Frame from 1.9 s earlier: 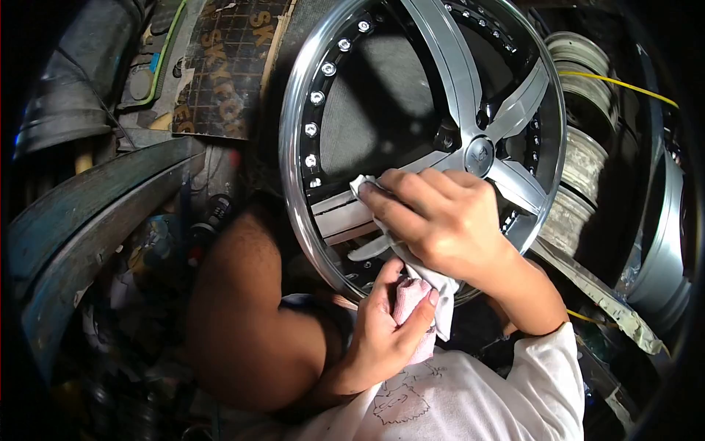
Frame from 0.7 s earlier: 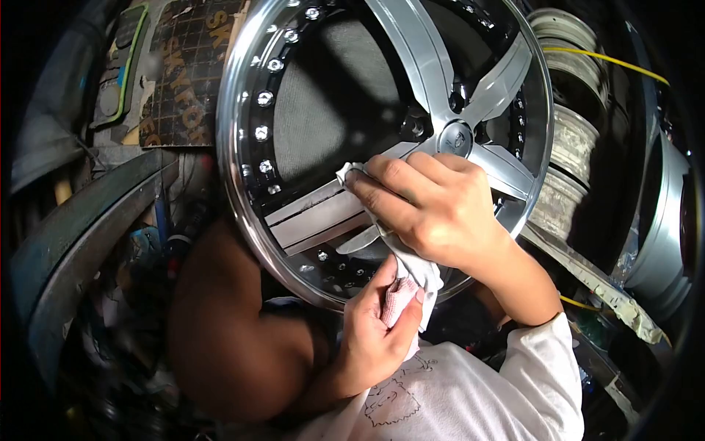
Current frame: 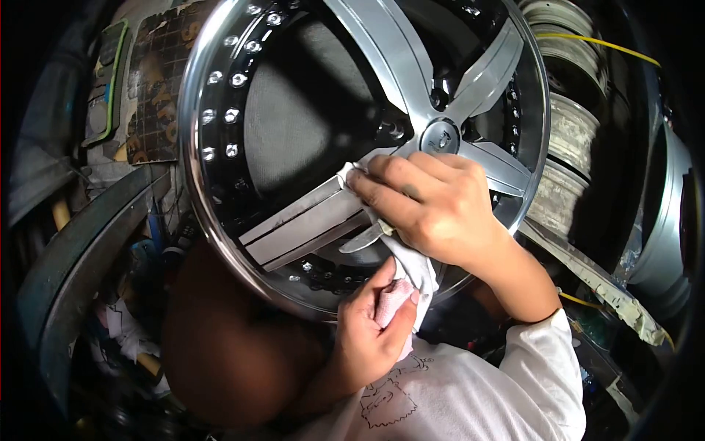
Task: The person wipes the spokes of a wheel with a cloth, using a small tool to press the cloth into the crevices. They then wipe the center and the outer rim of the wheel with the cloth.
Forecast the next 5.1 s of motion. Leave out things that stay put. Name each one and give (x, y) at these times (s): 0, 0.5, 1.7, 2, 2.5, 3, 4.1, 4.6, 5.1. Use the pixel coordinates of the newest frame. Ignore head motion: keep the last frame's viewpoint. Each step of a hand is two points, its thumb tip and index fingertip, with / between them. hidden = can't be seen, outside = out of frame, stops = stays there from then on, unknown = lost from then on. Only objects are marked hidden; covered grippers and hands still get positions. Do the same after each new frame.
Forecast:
stained white cloth: (411, 260) (419, 248) (259, 250) (260, 246) (349, 307) (443, 304) (506, 395) (514, 287) (529, 253)
pink cloth: (394, 304) (399, 298) (347, 344) (346, 347) (354, 339) (393, 360) (468, 439) (487, 347) (482, 289)
small metal knife tool: (365, 238) (384, 220) (282, 313) (271, 311) (281, 287) (512, 276) hidden hidden hidden
left hand: (415, 298)/(407, 260) (419, 291)/(407, 253) (358, 348)/(356, 328) (357, 347)/(345, 317) (370, 342)/(355, 307) (396, 356)/(408, 338) (506, 410)/(504, 411) (540, 294)/(521, 282) (504, 288)/(505, 255)
right hand: (388, 209)/(368, 183) (402, 192)/(388, 168) (297, 275)/(276, 251) (289, 275)/(281, 259) (296, 257)/(285, 240) (466, 269)/(467, 248) (505, 402)/(493, 368) (493, 312)/(495, 286) (543, 277)/(541, 257)

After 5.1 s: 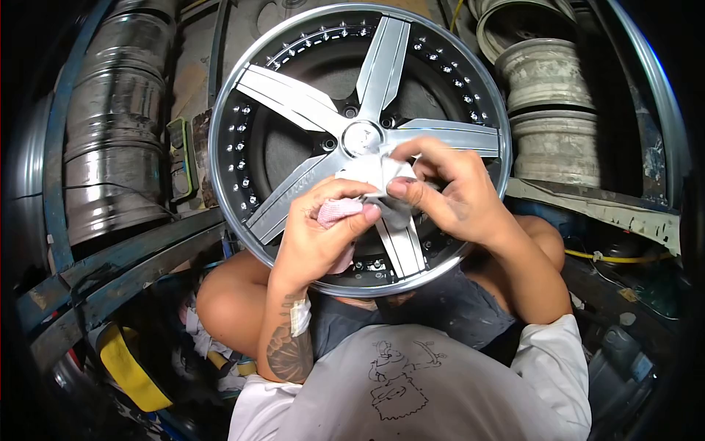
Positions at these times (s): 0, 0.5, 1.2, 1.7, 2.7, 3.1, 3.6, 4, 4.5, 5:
stained white cloth: (374, 176) (385, 244) (338, 118) (337, 118) (334, 161) (368, 123) (366, 104) (352, 108) (291, 166) (263, 201)
pink cloth: (339, 215) (374, 267) (402, 258) (407, 273) (377, 218) (401, 257) (394, 284) (391, 286) (369, 302) (333, 338)
small metal knife tool: hidden (375, 199) hidden hidden (340, 174) hidden hidden hidden hidden hidden
left hand: (373, 215)/(371, 189) (399, 227)/(404, 227) (405, 259)/(406, 231) (402, 282)/(409, 242) (387, 203)/(394, 204) (413, 251)/(407, 252) (407, 285)/(385, 278) (403, 284)/(379, 282) (379, 294)/(363, 295) (341, 337)/(332, 321)
right hand: (390, 189)/(397, 176) (389, 243)/(356, 221) (344, 157)/(329, 148) (337, 157)/(327, 147) (349, 168)/(323, 140) (372, 123)/(353, 108) (345, 150)/(329, 148) (337, 157)/(322, 154) (294, 197)/(284, 189) (269, 230)/(254, 218)

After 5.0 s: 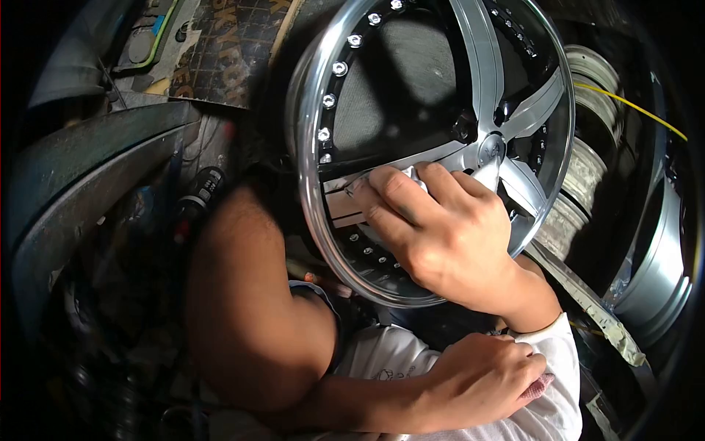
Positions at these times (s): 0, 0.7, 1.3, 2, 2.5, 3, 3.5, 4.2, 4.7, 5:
stained white cloth: (412, 176) (538, 260) (552, 257) (545, 257) (528, 263) (523, 313) (535, 311) (448, 187) (438, 181) (434, 181)
pink cloth: (536, 387) (536, 378) (530, 272) (518, 261) (499, 276) (502, 338) (481, 304) (462, 313) (447, 291) (442, 289)
small metal knife tool: hidden (549, 256) (543, 248) (536, 239) (552, 251) (555, 281) (577, 315) (427, 230) (418, 227) (413, 226)
left hand: (529, 384)/(519, 373) (540, 376)/(540, 359) (544, 263)/(550, 239) (539, 259)/(530, 250) (528, 262)/(519, 252) (544, 302)/(531, 301) (518, 293)/(509, 277) (470, 296)/(464, 238) (463, 285)/(440, 230) (459, 283)/(442, 236)
right hand: (398, 227)/(375, 192) (544, 271)/(545, 241) (560, 262)/(556, 233) (552, 259)/(557, 246) (547, 254)/(551, 246) (535, 303)/(539, 261) (570, 326)/(551, 277) (455, 234)/(447, 191) (450, 226)/(441, 188) (446, 227)/(436, 187)

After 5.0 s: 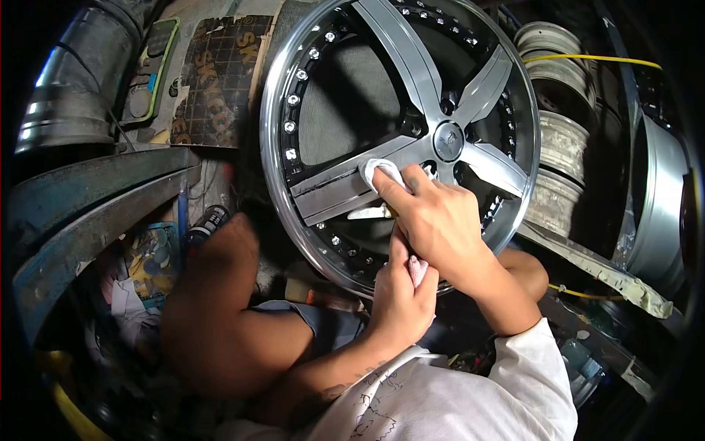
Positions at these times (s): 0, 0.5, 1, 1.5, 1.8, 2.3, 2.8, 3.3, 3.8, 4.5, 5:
stained white cloth: (380, 171) (365, 175) (344, 181) (324, 190) (317, 202) (347, 191) (491, 282) (507, 309) (520, 269) (544, 235) (517, 253)
pink cloth: (418, 271) (408, 278) (400, 284) (391, 289) (392, 298) (402, 298) (462, 316) (482, 316) (488, 311) (493, 293) (519, 326)
small metal knife tool: (370, 213) (355, 220) (340, 230) (321, 238) (319, 249) (336, 245) (532, 301) (545, 268) hidden hidden hidden
left hand: (432, 262)/(409, 223) (425, 268)/(404, 228) (415, 271)/(397, 231) (406, 273)/(379, 232) (403, 276)/(375, 234) (415, 283)/(389, 238) (482, 313)/(484, 253) (519, 318)/(520, 284) (524, 277)/(510, 282) (528, 239)/(518, 231) (560, 284)/(541, 228)
right hand: (403, 210)/(381, 175) (385, 215)/(363, 179) (374, 222)/(347, 188) (354, 228)/(325, 195) (351, 234)/(319, 201) (370, 231)/(340, 194) (509, 296)/(478, 263) (554, 270)/(520, 252) (526, 273)/(511, 279) (576, 227)/(554, 229) (528, 218)/(490, 202)

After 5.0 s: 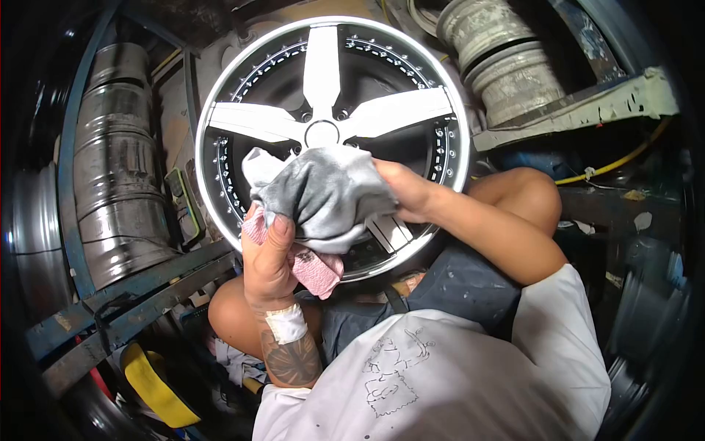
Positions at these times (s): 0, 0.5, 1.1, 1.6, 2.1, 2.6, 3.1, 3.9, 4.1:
stained white cloth: (322, 196) (309, 203) (303, 200) (290, 183) (322, 210) (287, 180) (288, 132) (282, 167) (278, 171)
pink cloth: (308, 265) (288, 246) (289, 242) (295, 225) (313, 255) (347, 211) (336, 207) (330, 216) (328, 217)
left hand: (282, 210)/(296, 169) (263, 192)/(248, 172) (312, 226)/(315, 208) (314, 206)/(316, 204) (319, 213)/(339, 199) (352, 194)/(357, 194) (343, 195)/(334, 165) (338, 206)/(330, 175) (336, 207)/(328, 176)
right hand: (349, 152)/(317, 168) (339, 199)/(341, 201) (332, 213)/(302, 192) (328, 205)/(313, 189) (311, 220)/(302, 194) (291, 180)/(273, 173) (298, 152)/(287, 153) (295, 158)/(281, 160) (293, 164)/(276, 165)

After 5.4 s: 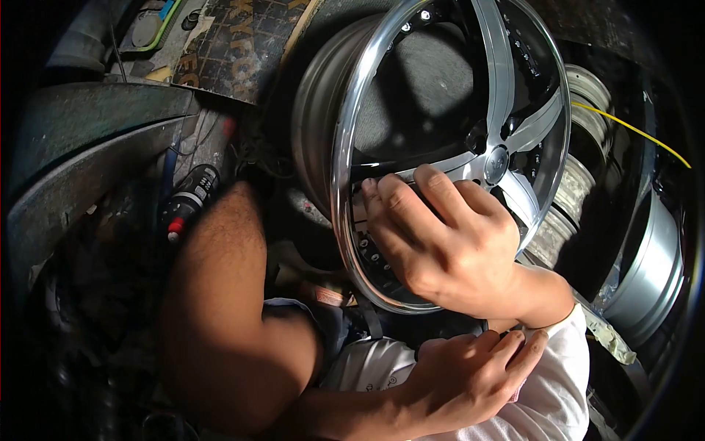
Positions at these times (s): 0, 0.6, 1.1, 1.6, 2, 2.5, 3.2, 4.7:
stained white cloth: hidden (465, 236) (416, 187) (398, 189) (422, 203) (423, 185) (361, 192) (499, 366)
pink cloth: (514, 392) hidden hidden hidden hidden hidden hidden (512, 353)
right hand: (405, 231)/(382, 199) (462, 220)/(462, 199) (439, 221)/(429, 196) (418, 231)/(414, 201) (439, 246)/(432, 214) (451, 210)/(436, 188) (403, 229)/(387, 201) (515, 346)/(514, 341)

